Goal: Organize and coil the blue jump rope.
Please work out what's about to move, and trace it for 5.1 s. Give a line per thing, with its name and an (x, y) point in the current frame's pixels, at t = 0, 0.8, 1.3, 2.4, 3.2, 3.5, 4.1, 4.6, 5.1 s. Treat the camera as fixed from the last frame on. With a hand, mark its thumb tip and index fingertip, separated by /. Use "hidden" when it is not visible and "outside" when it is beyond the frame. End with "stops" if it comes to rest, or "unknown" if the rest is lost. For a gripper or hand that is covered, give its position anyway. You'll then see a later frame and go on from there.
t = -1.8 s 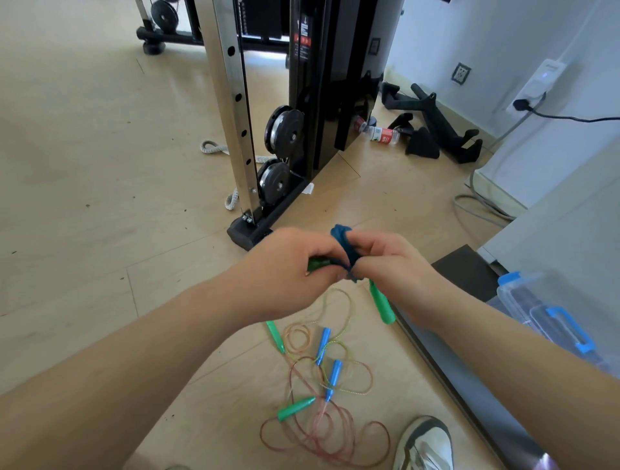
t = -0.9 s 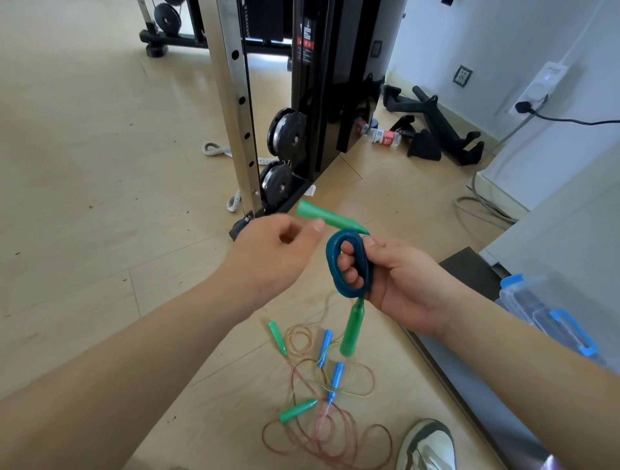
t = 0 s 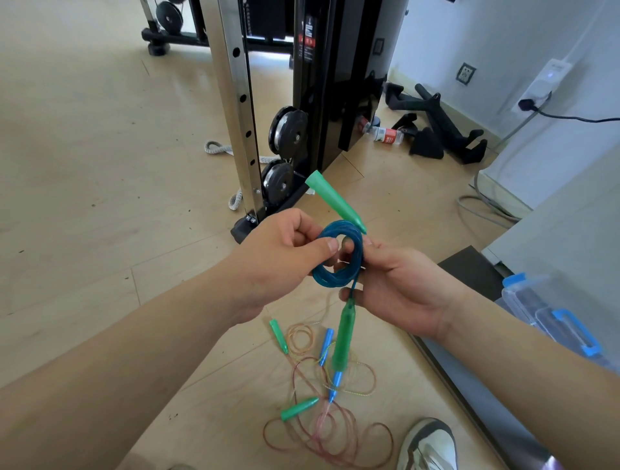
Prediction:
blue jump rope with green handles: (339, 256) (328, 236) (332, 260) (371, 239) (370, 246) (367, 240) (372, 233) (357, 234) (355, 241)
left hand: (331, 241)/(325, 242) (331, 216)/(318, 214) (332, 236)/(323, 229) (333, 277)/(335, 280) (308, 270)/(317, 270) (316, 272)/(322, 274) (320, 267)/(325, 267) (352, 270)/(349, 268) (353, 290)/(351, 284)
right hand: (352, 241)/(346, 250) (343, 298)/(344, 270) (336, 249)/(327, 245) (394, 211)/(377, 243) (385, 218)/(380, 245) (383, 215)/(376, 243) (391, 212)/(376, 231) (376, 211)/(356, 228) (376, 220)/(355, 235)

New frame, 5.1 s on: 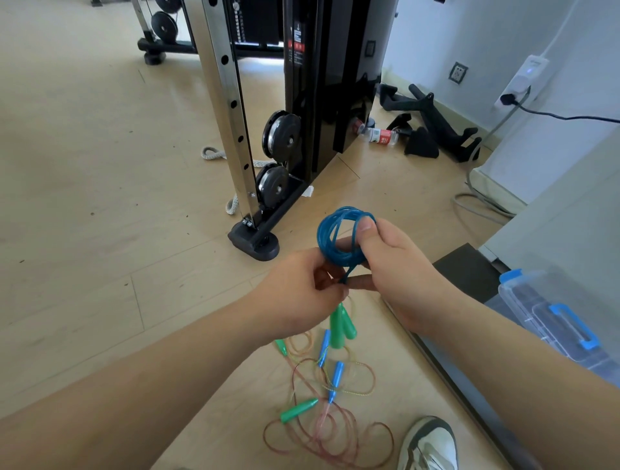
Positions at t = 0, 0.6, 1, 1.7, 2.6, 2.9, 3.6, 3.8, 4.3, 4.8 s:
blue jump rope with green handles: (344, 240) (356, 251) (348, 251) (333, 254) (346, 244) (342, 261) (333, 252) (340, 258) (326, 260) (321, 268)
left hand: (343, 288)/(341, 282) (348, 278)/(356, 273) (344, 285)/(375, 254) (340, 273)/(342, 258) (341, 239)/(358, 269) (347, 275)/(334, 307) (343, 278)/(326, 239) (329, 251)/(334, 248) (324, 255)/(327, 240) (318, 256)/(316, 247)
right hand: (363, 219)/(343, 234) (362, 226)/(363, 251) (357, 233)/(356, 253) (341, 236)/(342, 257) (352, 230)/(352, 256) (353, 233)/(343, 255) (340, 236)/(336, 254) (343, 233)/(337, 255) (331, 239)/(319, 247) (326, 265)/(323, 261)

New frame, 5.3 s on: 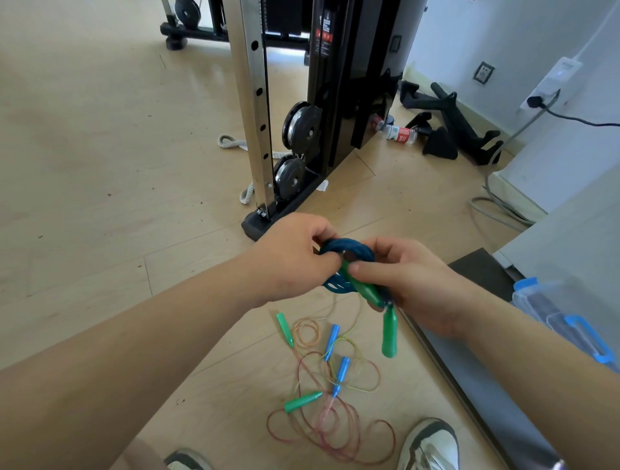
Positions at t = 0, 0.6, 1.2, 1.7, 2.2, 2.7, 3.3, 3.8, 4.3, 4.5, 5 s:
blue jump rope with green handles: (347, 266) (349, 262) (343, 249) (334, 245) (327, 254) (350, 274) (351, 262) (363, 264) (351, 262) (351, 255) (341, 259)
left hand: (338, 255)/(341, 251) (341, 255)/(345, 246) (330, 248)/(334, 240) (333, 223)/(334, 231) (329, 232)/(334, 235) (353, 256)/(357, 261) (354, 247)/(359, 247) (361, 262)/(371, 257) (351, 251)/(361, 244) (352, 248)/(361, 240) (340, 247)/(352, 247)
right hand: (347, 272)/(346, 264) (350, 277)/(346, 260) (367, 279)/(359, 269) (354, 277)/(342, 271) (363, 284)/(358, 273) (360, 265)/(370, 241) (386, 276)/(358, 256) (381, 256)/(369, 246) (345, 287)/(349, 252) (341, 275)/(344, 259) (354, 294)/(347, 263)

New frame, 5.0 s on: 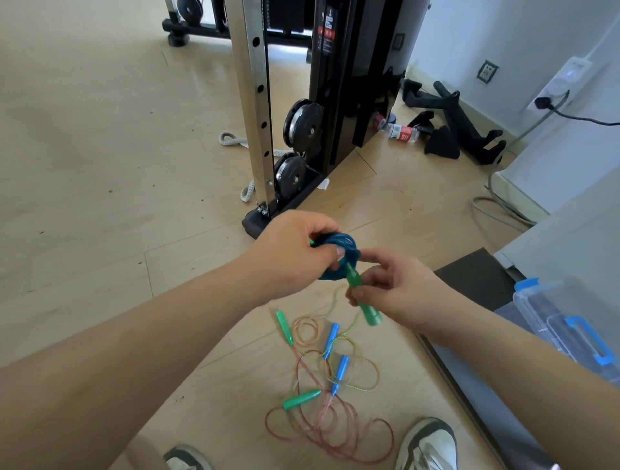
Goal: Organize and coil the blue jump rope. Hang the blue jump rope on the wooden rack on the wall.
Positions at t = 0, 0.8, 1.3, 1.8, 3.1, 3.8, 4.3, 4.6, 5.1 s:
blue jump rope with green handles: (340, 258) (352, 254) (394, 167) outside hidden outside outside outside outside
left hand: (339, 246)/(351, 246) (351, 242)/(358, 238) (383, 187)/(376, 180) outside unknown
right hand: (353, 293)/(347, 262) (375, 278)/(351, 262) (392, 215)/(383, 215) outside unknown

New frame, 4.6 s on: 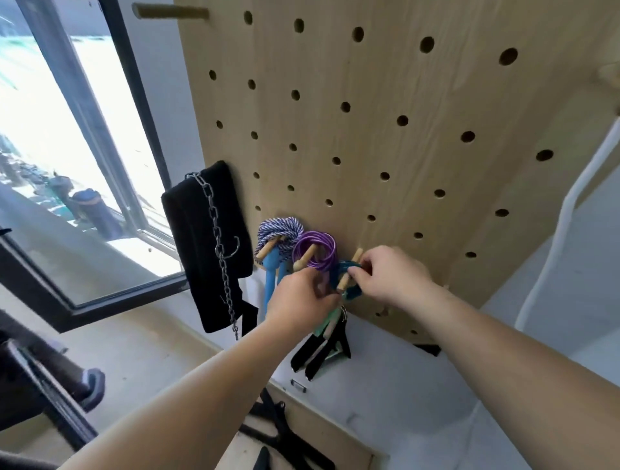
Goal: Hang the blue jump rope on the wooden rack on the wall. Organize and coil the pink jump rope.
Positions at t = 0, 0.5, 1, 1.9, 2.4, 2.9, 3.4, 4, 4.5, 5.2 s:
blue jump rope with green handles: (346, 280) (351, 263) (351, 290) hidden hidden hidden hidden hidden hidden hidden
left hand: (343, 295)/(327, 292) (347, 307)/(349, 283) (286, 385)/(290, 372) unknown
right hand: (349, 265)/(359, 277) (358, 250)/(372, 270) (275, 357)/(300, 375) unknown

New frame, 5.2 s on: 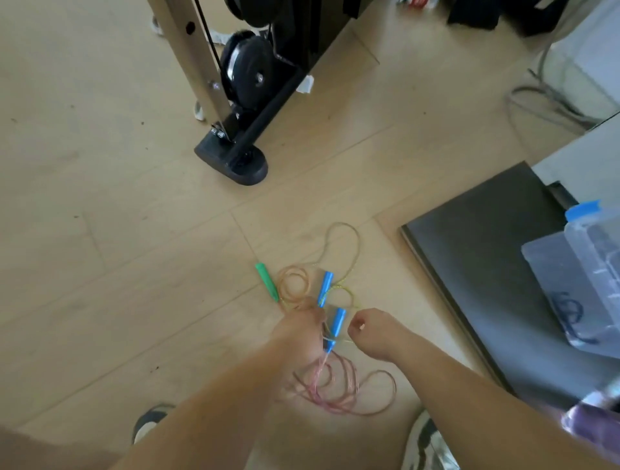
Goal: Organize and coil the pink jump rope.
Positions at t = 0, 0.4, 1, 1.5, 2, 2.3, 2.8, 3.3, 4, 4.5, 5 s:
pink jump rope with green handles: (331, 382) (308, 366) (309, 372) outside (345, 397) (342, 364) (422, 233) (352, 295) (357, 265) (305, 294) (355, 261)
left hand: (317, 333)/(318, 325) (270, 299)/(278, 283) (312, 280)/(309, 289) (325, 277)/(327, 244) (323, 224)/(346, 235) (246, 40)/outside (347, 304)/(354, 321) (206, 55)/(263, 60) (315, 213)/(343, 229) (272, 186)/(294, 172) (302, 214)/(334, 219)
right hand: (353, 323)/(352, 327) (325, 305)/(325, 312) (336, 269)/(325, 307) (391, 233)/(368, 251) (505, 160)/(468, 206) (354, 228)/(329, 271) (488, 111)/(470, 124) (371, 225)/(348, 267) (414, 160)/(376, 186) (364, 163)/(354, 218) (464, 107)/(399, 146)

